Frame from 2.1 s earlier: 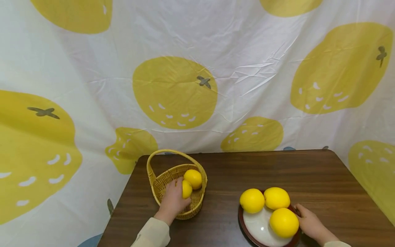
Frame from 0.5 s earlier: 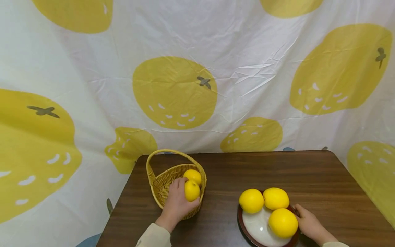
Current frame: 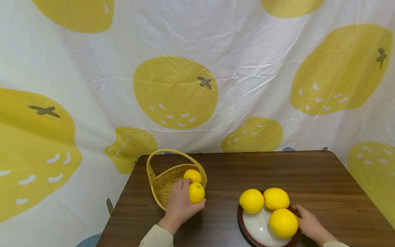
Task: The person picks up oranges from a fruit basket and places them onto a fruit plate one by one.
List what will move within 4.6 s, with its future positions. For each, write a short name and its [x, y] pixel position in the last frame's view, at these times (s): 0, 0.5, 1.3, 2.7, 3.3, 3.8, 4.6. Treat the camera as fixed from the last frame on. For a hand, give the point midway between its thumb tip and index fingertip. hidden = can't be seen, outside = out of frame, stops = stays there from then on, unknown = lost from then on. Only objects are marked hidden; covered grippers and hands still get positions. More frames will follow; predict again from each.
yellow orange: [196, 193] [201, 195] [213, 199] [236, 213] [244, 218] [249, 220] [255, 222]
left hand: [196, 186] [201, 188] [214, 194] [237, 207] [243, 212] [247, 214] [253, 215]

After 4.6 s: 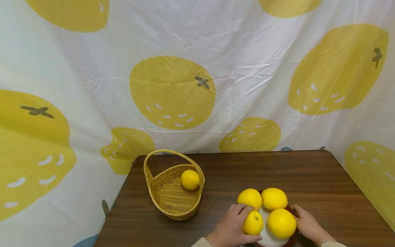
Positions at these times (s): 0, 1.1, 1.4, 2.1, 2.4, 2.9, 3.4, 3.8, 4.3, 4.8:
left hand: [251, 216] [256, 216] [255, 217] [254, 218] [254, 219] [250, 217] [244, 215] [238, 215] [233, 213] [224, 208]

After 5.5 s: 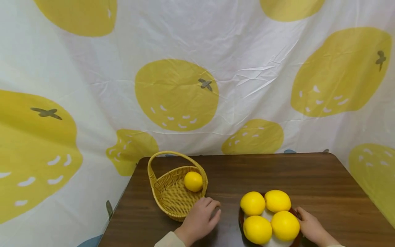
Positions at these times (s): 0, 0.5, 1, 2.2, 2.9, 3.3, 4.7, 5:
left hand: [216, 203] [211, 198] [201, 191] [194, 182] [194, 179] stops

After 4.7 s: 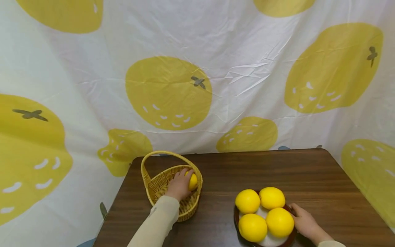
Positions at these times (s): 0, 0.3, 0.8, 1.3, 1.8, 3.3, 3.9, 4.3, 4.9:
yellow orange: [189, 181] [189, 181] [188, 181] [188, 184] [187, 189] [186, 194] [187, 195] [190, 197] [197, 196]
left hand: [191, 176] [191, 176] [189, 177] [188, 179] [187, 183] [186, 188] [187, 188] [189, 190] [197, 189]

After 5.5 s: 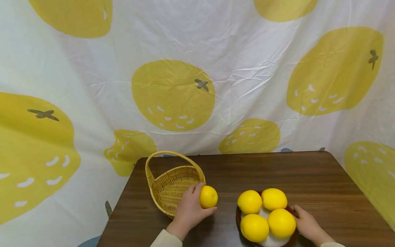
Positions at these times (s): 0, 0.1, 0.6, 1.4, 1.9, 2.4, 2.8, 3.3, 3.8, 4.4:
yellow orange: [208, 197] [209, 197] [216, 199] [238, 200] [242, 200] [252, 201] [261, 202] [265, 203] [267, 205] [270, 208]
left hand: [207, 190] [207, 190] [215, 193] [235, 193] [240, 194] [249, 195] [257, 195] [262, 196] [264, 198] [266, 200]

